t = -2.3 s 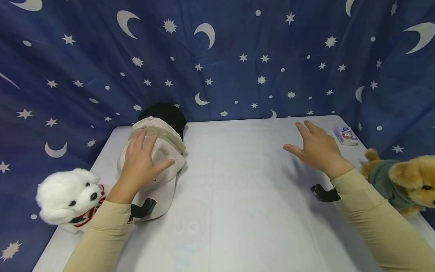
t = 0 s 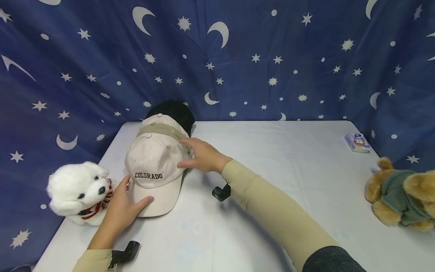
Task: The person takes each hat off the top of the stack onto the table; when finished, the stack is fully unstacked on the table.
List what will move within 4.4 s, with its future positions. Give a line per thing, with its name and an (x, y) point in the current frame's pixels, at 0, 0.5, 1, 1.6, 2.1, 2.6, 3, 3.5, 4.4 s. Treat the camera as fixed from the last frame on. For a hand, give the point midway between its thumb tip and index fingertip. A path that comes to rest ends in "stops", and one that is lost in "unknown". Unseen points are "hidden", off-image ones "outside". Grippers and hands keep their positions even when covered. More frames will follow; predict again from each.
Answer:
pale pink COLORADO cap: (156, 170) (156, 170) (155, 171) (154, 174) (154, 174) (161, 172) (171, 166) (193, 161) (226, 159)
left hand: (139, 186) (140, 185) (141, 186) (140, 186) (140, 187) (146, 186) (155, 179) (173, 173) (202, 173)
right hand: (178, 152) (168, 152) (163, 152) (162, 156) (161, 155) (168, 151) (182, 143) (210, 134) (231, 126)

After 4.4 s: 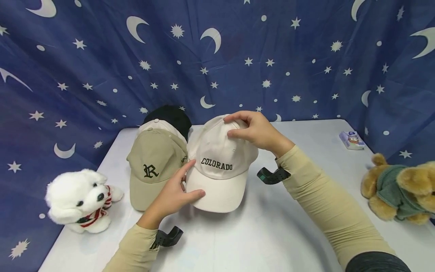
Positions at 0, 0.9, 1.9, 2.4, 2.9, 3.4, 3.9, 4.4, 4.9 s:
pale pink COLORADO cap: (221, 160) (249, 153) (282, 140) (292, 135) (295, 131) (299, 132) (301, 130) (305, 129) (306, 129)
left hand: (199, 176) (225, 177) (262, 160) (274, 154) (280, 150) (285, 146) (289, 150) (295, 151) (297, 151)
right hand: (225, 128) (256, 120) (288, 108) (298, 105) (303, 103) (304, 103) (308, 101) (311, 98) (316, 94)

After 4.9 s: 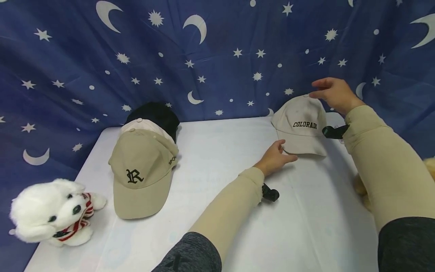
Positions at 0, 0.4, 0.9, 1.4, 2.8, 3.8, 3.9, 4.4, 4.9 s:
left hand: (290, 148) (280, 143) (252, 136) (219, 145) (133, 177) (119, 192) (119, 192) (121, 194) (121, 195)
right hand: (310, 88) (305, 89) (289, 101) (267, 116) (199, 148) (178, 158) (176, 159) (164, 158) (158, 157)

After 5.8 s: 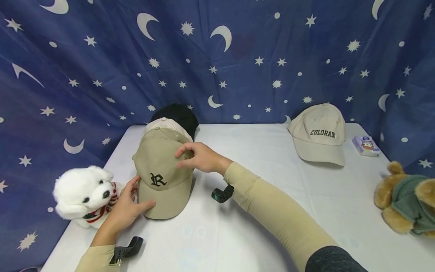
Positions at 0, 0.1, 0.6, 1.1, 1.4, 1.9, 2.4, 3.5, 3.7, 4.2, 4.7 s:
khaki cap with letter R: (163, 173) (165, 174) (172, 174) (180, 172) (187, 170) (202, 165) (220, 164) (248, 158) (251, 157) (257, 154) (262, 144)
left hand: (147, 188) (147, 188) (153, 188) (161, 187) (166, 185) (181, 180) (199, 177) (227, 170) (230, 168) (236, 162) (244, 152)
right hand: (177, 161) (178, 162) (188, 159) (195, 153) (202, 151) (219, 147) (236, 145) (264, 138) (268, 137) (273, 131) (276, 121)

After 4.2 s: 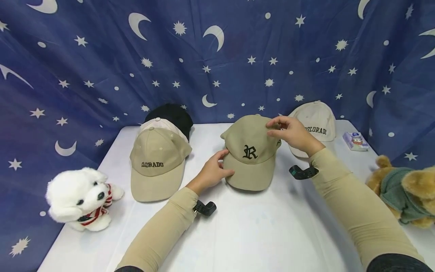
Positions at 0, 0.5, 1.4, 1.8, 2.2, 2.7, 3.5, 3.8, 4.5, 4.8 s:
khaki cap with letter R: (251, 152) (256, 142) (258, 131) (258, 130) (260, 129) (261, 129) (258, 128) (260, 128) stops
left hand: (231, 161) (238, 150) (241, 141) (242, 140) (245, 139) (245, 139) (243, 140) (247, 140) (249, 138) (242, 136)
right hand: (266, 129) (269, 119) (272, 110) (272, 108) (273, 107) (274, 109) (270, 114) (274, 114) (279, 118) (279, 123)

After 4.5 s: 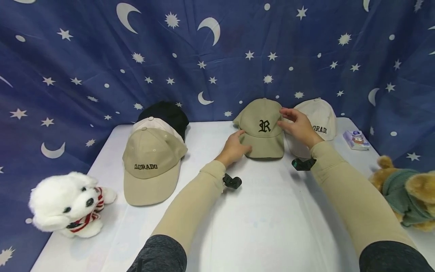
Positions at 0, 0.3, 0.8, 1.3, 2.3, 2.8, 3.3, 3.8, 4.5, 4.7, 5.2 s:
left hand: (247, 138) (240, 136) (227, 143) (213, 153) (176, 157) (158, 162) (141, 169) (133, 174) (133, 177) stops
right hand: (278, 117) (279, 122) (278, 134) (273, 141) (254, 146) (242, 148) (228, 150) (213, 152) (192, 154) (187, 156) (177, 149)

